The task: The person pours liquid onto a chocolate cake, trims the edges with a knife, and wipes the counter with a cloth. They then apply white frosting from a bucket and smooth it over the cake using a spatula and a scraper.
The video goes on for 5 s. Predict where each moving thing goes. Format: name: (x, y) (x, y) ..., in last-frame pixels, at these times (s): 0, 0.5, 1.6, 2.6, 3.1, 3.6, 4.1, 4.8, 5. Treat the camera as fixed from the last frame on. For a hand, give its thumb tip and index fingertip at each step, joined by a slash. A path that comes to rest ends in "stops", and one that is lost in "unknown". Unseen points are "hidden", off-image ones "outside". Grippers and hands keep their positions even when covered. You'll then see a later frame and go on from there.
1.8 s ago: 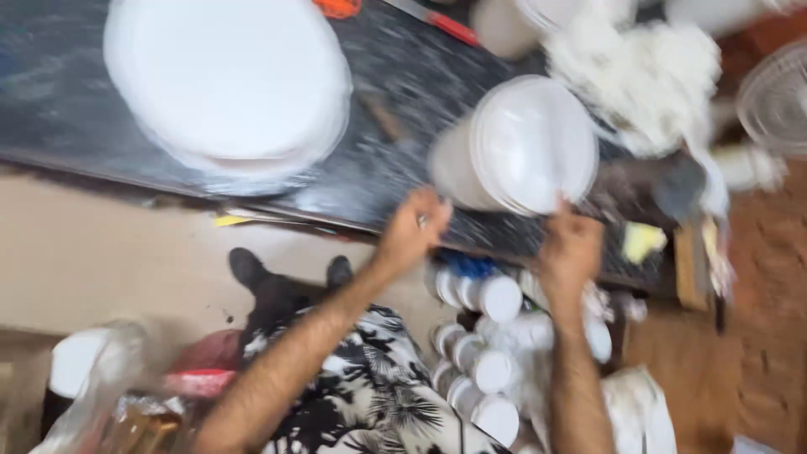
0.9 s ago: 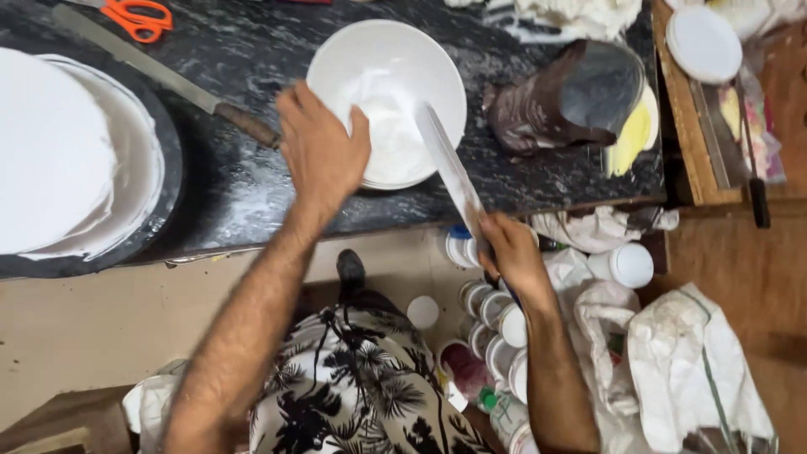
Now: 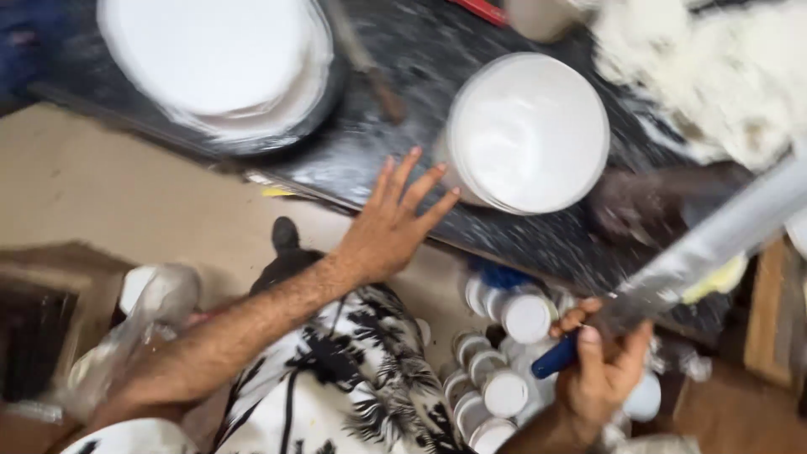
blue-handled icing spatula: (675, 271) (358, 63) (314, 54) (320, 47) (314, 51) (268, 73) (262, 72) (257, 78) (254, 71)
left hand: (405, 221)/(441, 183) (198, 172)/(176, 138) (185, 152)/(181, 123) (176, 155)/(163, 125) (109, 95)/(130, 81) (243, 163)/(241, 142) (262, 187)/(261, 152) (193, 141)/(166, 105) (255, 164)/(259, 140)
right hand: (575, 327)/(603, 302) (363, 159)/(368, 115) (321, 121)/(316, 86) (313, 110)/(308, 73) (309, 113)/(302, 77) (289, 130)/(272, 95) (284, 132)/(266, 95) (280, 138)/(263, 100) (276, 135)/(258, 95)

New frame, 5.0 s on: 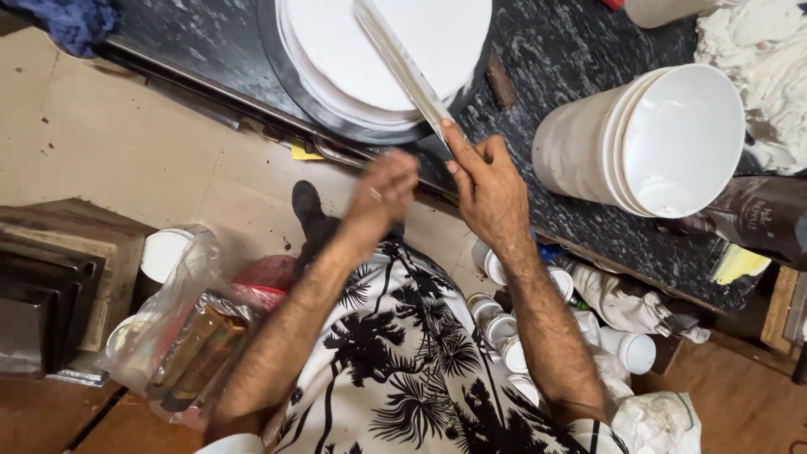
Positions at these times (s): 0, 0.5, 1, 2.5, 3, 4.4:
blue-handled icing spatula: (419, 86) (411, 90) (364, 146) (679, 274) (750, 246) (750, 246)
stack of large white buckets: (647, 143) (647, 143) (647, 143) (679, 219) (717, 184) (686, 210)
white frosted cake on black turntable: (378, 48) (383, 51) (388, 50) (488, 90) stops
left hand: (387, 178)/(383, 148) (400, 205)/(394, 156) (362, 192)/(350, 149) (663, 190)/(617, 187) (726, 155)/(716, 114) (407, 230)/(407, 197)
right hand: (452, 163)/(446, 122) (444, 168)/(443, 127) (439, 221)/(435, 171) (685, 314)/(693, 276) (651, 273)/(682, 240) (536, 239)/(555, 217)

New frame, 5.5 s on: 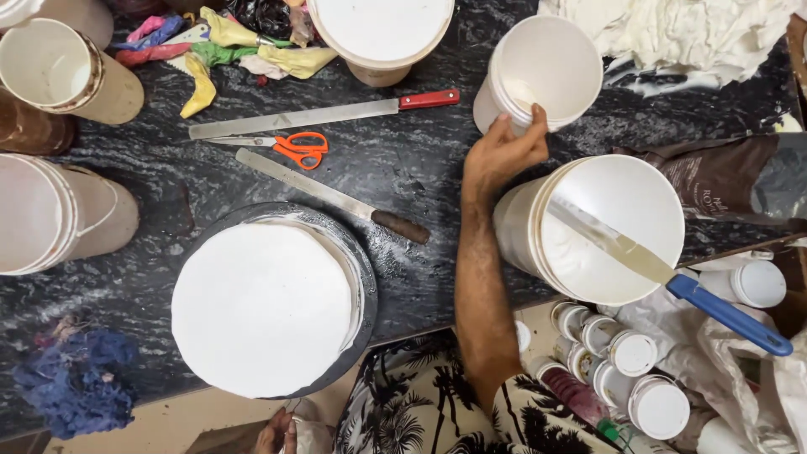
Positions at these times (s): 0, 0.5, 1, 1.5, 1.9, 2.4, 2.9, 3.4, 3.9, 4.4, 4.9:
white frosted cake on black turntable: (270, 303) (270, 303) (270, 303) (270, 303) (270, 303) (270, 303) (270, 303) (270, 303) (270, 303) (270, 303) (231, 353)
blue cloth: (76, 378) (76, 378) (76, 378) (127, 347) outside (193, 413) (166, 434) (222, 424) (205, 417) (94, 353) (100, 349)
black cake scraper: hidden hidden hidden (489, 382) (368, 422) outside outside outside (203, 444) outside outside
stack of small translucent white tubs: (540, 76) (560, 128) stops
left hand: (288, 403)/(280, 390) (269, 430)/(260, 423) outside (140, 339)/(92, 324) outside/(207, 429) outside/(145, 433) outside/(99, 453) outside outside/(129, 432) (15, 413)/(42, 378) outside/(239, 421)
right hand: (499, 117)/(532, 106) (449, 52)/(483, 44) (442, 50)/(452, 55) (495, 403)/(511, 377) (244, 451)/(243, 443) outside outside outside outside/(206, 448) outside outside

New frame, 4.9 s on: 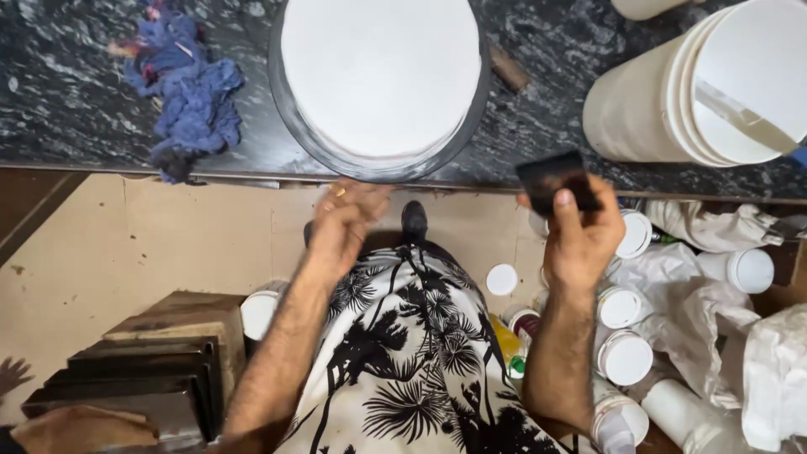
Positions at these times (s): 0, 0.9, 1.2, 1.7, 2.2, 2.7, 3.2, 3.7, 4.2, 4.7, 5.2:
white frosted cake on black turntable: (380, 73) (395, 87) (394, 86) (397, 88) (399, 85) (399, 83) (398, 87) (394, 86) (397, 87) (401, 83) (404, 79)
black cake scraper: (556, 183) (532, 122) (509, 122) (508, 117) (509, 118) (507, 117) (505, 116) stops
left hand: (355, 211)/(353, 177) (404, 217)/(405, 181) (347, 190)/(334, 152) (392, 227)/(394, 182) (393, 234)/(391, 175) (363, 206)/(329, 154) (350, 201)/(327, 146) (371, 224)/(356, 170) (383, 236)/(385, 181) (389, 238)/(391, 178) (389, 235)/(394, 179)
right hand: (564, 190)/(571, 175) (536, 147)/(535, 129) (511, 139)/(507, 127) (512, 136)/(505, 120) (512, 137)/(505, 121) (512, 137)/(505, 121) (508, 136)/(504, 119) (507, 137)/(503, 121) (509, 138)/(505, 120) (507, 140)/(505, 121) (508, 147)/(507, 124)

